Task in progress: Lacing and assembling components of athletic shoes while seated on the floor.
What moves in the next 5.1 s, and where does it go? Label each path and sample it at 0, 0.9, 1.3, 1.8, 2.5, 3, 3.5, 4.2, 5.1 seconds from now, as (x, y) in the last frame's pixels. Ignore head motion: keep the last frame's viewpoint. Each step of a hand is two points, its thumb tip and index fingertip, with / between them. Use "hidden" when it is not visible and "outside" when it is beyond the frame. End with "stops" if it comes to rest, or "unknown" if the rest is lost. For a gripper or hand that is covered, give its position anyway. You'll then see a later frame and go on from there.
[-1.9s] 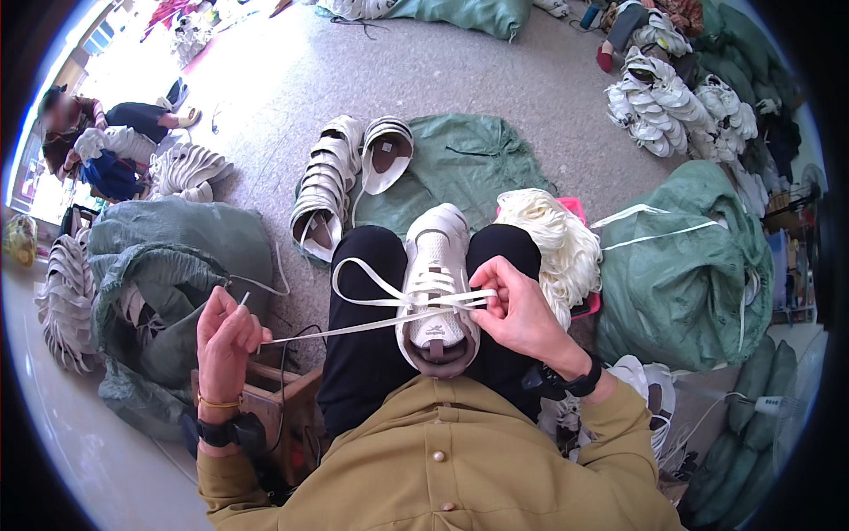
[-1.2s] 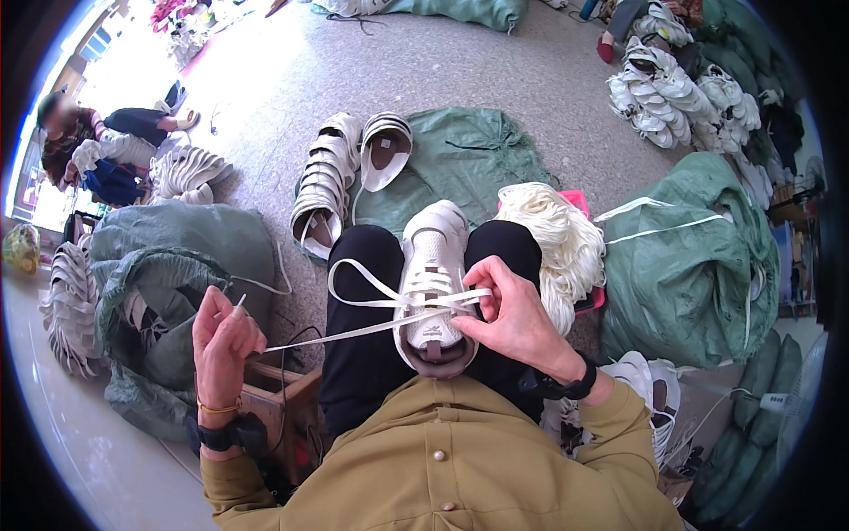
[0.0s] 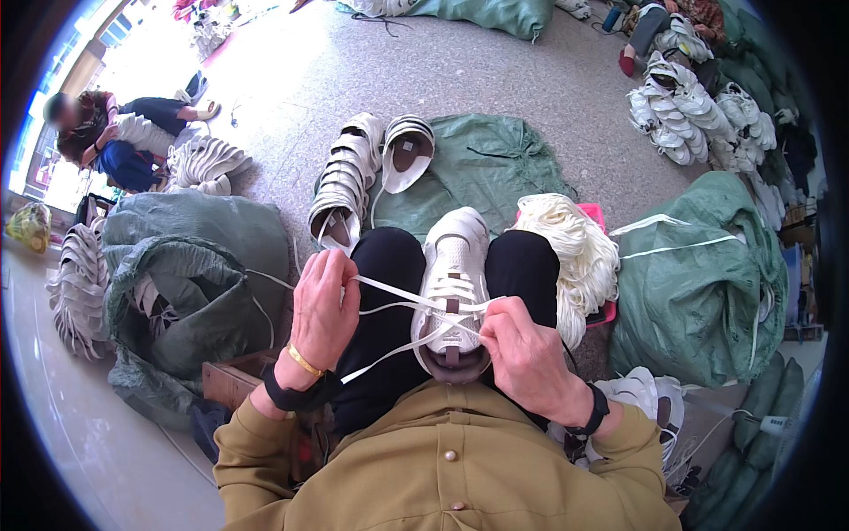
left hand: (351, 277)/(348, 269) (391, 283)/(394, 286) (395, 292)/(397, 293) (394, 292)/(398, 293) (401, 347)/(387, 334) (371, 328)/(362, 328) (278, 308)/(273, 307) (264, 311)/(258, 309) (267, 290)/(258, 284)
right hand: (486, 337)/(491, 334) (594, 330)/(595, 333) (545, 341)/(551, 318) (508, 333)/(510, 327) (529, 337)/(533, 330) (554, 334)/(556, 327) (608, 325)/(607, 321) (557, 331)/(555, 318) (576, 323)/(577, 325)

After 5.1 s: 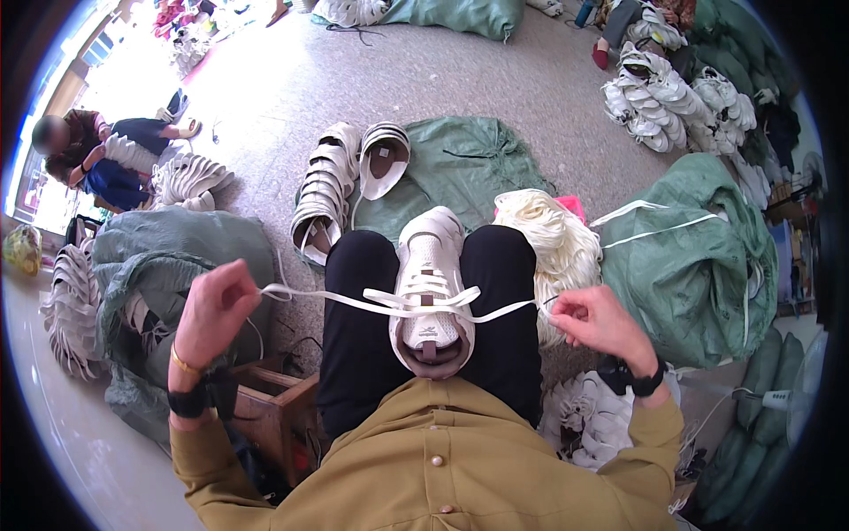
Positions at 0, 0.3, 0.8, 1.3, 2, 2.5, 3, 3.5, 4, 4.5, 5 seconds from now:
left hand: (249, 297)/(240, 292) (292, 228)/(287, 236) (386, 335)/(379, 333) (389, 318)/(378, 318) (393, 321)/(384, 319) (396, 321)/(393, 323) (394, 321)/(387, 318) (401, 331)/(392, 321) stops
right hand: (557, 312)/(558, 314) (538, 241)/(529, 244) (468, 312)/(470, 305) (463, 318)/(471, 308) (474, 325)/(482, 317) (461, 336)/(464, 315) (474, 332)/(469, 315) (467, 329)/(464, 320) (416, 337)/(416, 327) (415, 324)/(420, 318) (482, 386)/(491, 380)

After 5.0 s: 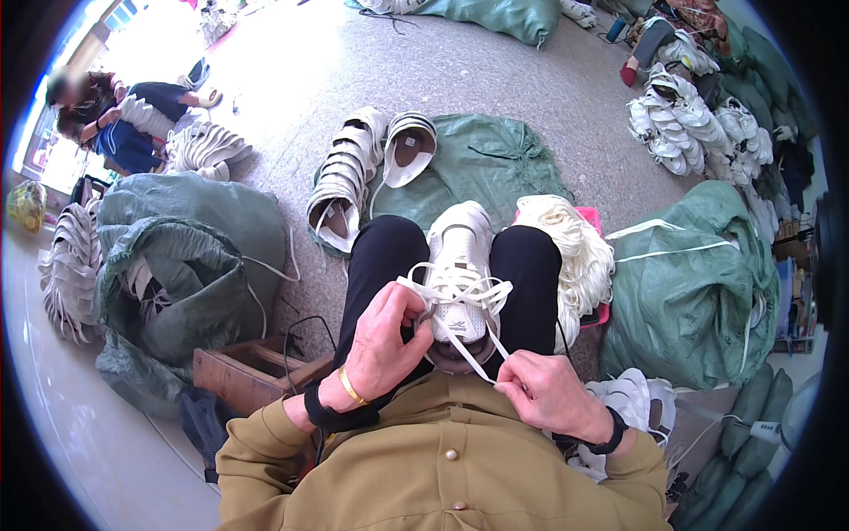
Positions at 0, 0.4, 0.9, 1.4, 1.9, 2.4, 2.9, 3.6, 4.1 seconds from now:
white laced shoe upper: (459, 285) (460, 285) (461, 289) (458, 287) (453, 286) (438, 285) (399, 270) (413, 254) (397, 247)
white flat shoelace: (459, 289) (459, 288) (464, 297) (464, 295) (453, 295) (420, 268) (374, 255) (385, 237) (373, 232)
white unlaced shoe upper: hidden hidden hidden hidden hidden hidden (465, 278) (572, 254) (586, 237)
left hand: (426, 320)/(418, 308) (433, 301)/(418, 303) (427, 293)/(416, 293) (420, 298)/(409, 294) (414, 318)/(395, 300) (440, 364)/(446, 338) (395, 331)/(368, 308) (396, 321)/(368, 277) (375, 324)/(332, 259)
right hand: (500, 385)/(510, 379) (495, 317)/(499, 317) (518, 316)/(525, 319) (497, 334)/(513, 315) (494, 324)/(501, 318) (477, 300)/(492, 291) (473, 357)/(472, 346) (644, 277)/(627, 236) (668, 241)/(645, 222)

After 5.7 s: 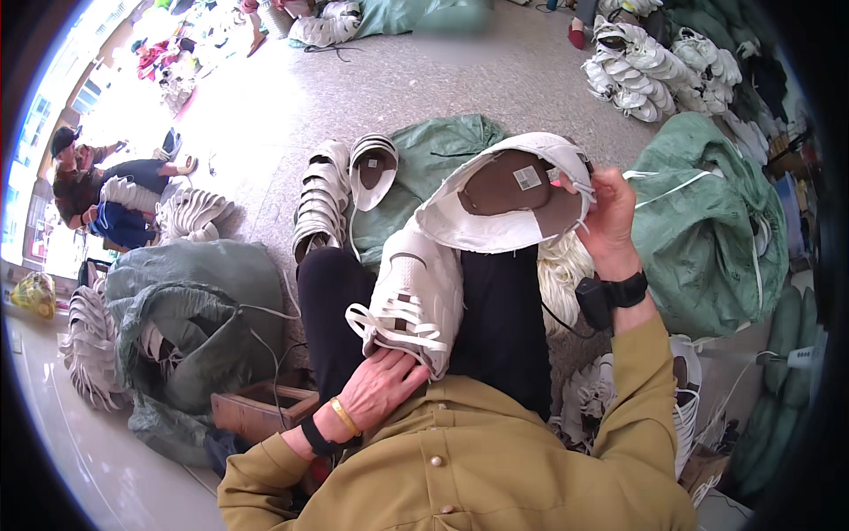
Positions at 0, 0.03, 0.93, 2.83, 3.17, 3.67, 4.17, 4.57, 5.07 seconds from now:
white laced shoe upper: (414, 305) (415, 305) (414, 270) (397, 296) hidden hidden hidden hidden hidden
white flat shoelace: (395, 324) (396, 324) (406, 275) (375, 261) hidden hidden hidden hidden hidden
white unlaced shoe upper: (507, 194) (507, 194) (519, 171) (435, 265) (417, 281) (421, 277) (420, 279) stops
left hand: (413, 385)/(421, 374) (414, 383)/(422, 371) (415, 345)/(431, 327) (416, 356)/(416, 332) (372, 313)/(360, 303) (392, 317)/(379, 299) (387, 319)/(379, 309) (381, 321)/(375, 314) (373, 325)/(367, 315)
right hand: (598, 170)/(568, 161) (599, 171)/(569, 163) (590, 137)/(567, 126) (471, 329)/(475, 295) (427, 363)/(422, 342) (448, 323)/(463, 292) (447, 318)/(459, 290) (443, 323)/(453, 295) (530, 238)/(531, 241)

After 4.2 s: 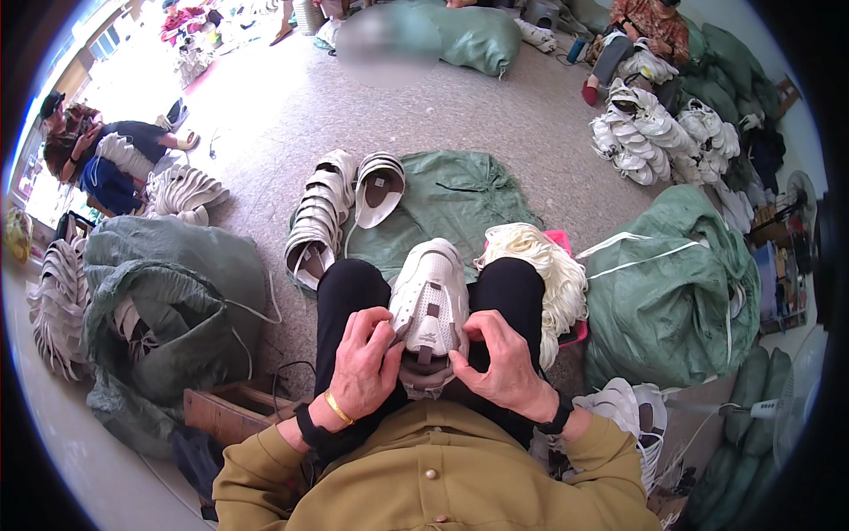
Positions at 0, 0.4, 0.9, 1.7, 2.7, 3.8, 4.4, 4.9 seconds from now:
cream flat shoelace: hidden hidden hidden (511, 259) (468, 273) (490, 281) (486, 312) (476, 325)
left hand: (395, 346)/(391, 336) (387, 347)/(385, 340) (378, 350)/(375, 340) (376, 353)/(371, 345) (435, 308)/(433, 283) (389, 270)/(382, 289) (466, 316)/(453, 315) (478, 331)/(462, 327)
right hand: (455, 352)/(470, 328) (450, 356)/(464, 331) (528, 286)/(528, 289) (512, 249)/(513, 255) (486, 278)/(485, 271) (610, 284)/(611, 287) (504, 289)/(491, 279) (477, 334)/(477, 327)

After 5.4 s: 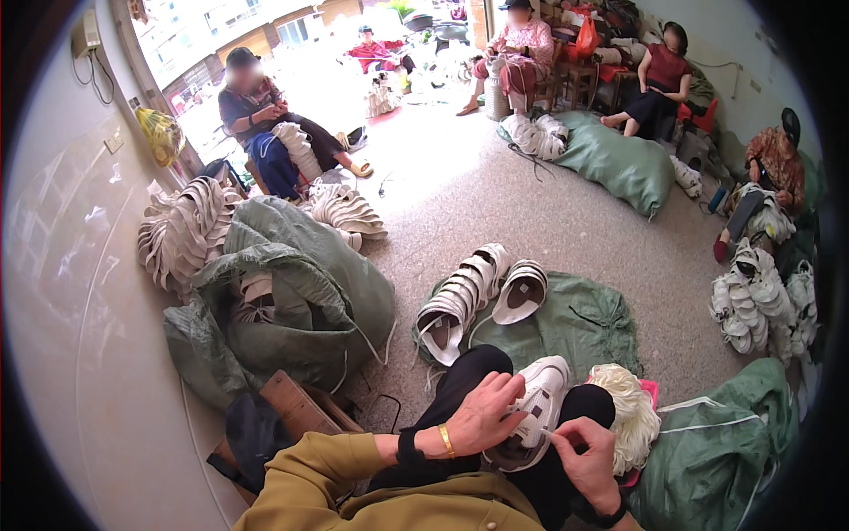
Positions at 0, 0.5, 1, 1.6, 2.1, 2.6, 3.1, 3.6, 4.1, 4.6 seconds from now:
cream flat shoelace: (547, 433) (586, 435) (585, 434) (586, 439) (591, 433) (563, 425) (562, 423) (560, 418) stops
left hand: (527, 412)/(520, 397) (521, 419)/(513, 406) (511, 419)/(507, 409) (507, 424)/(505, 414) (505, 424)/(498, 416) (530, 407)/(517, 394) (532, 403)/(521, 393) (531, 402)/(520, 393) (534, 400)/(524, 393) (534, 401)/(528, 391)
right hand: (552, 435)/(560, 434) (534, 449)/(540, 443) (535, 452)/(538, 443) (534, 456)/(538, 446) (546, 443)/(554, 439) (551, 419)/(558, 420) (553, 413)/(557, 414) (549, 408)/(553, 410) stops

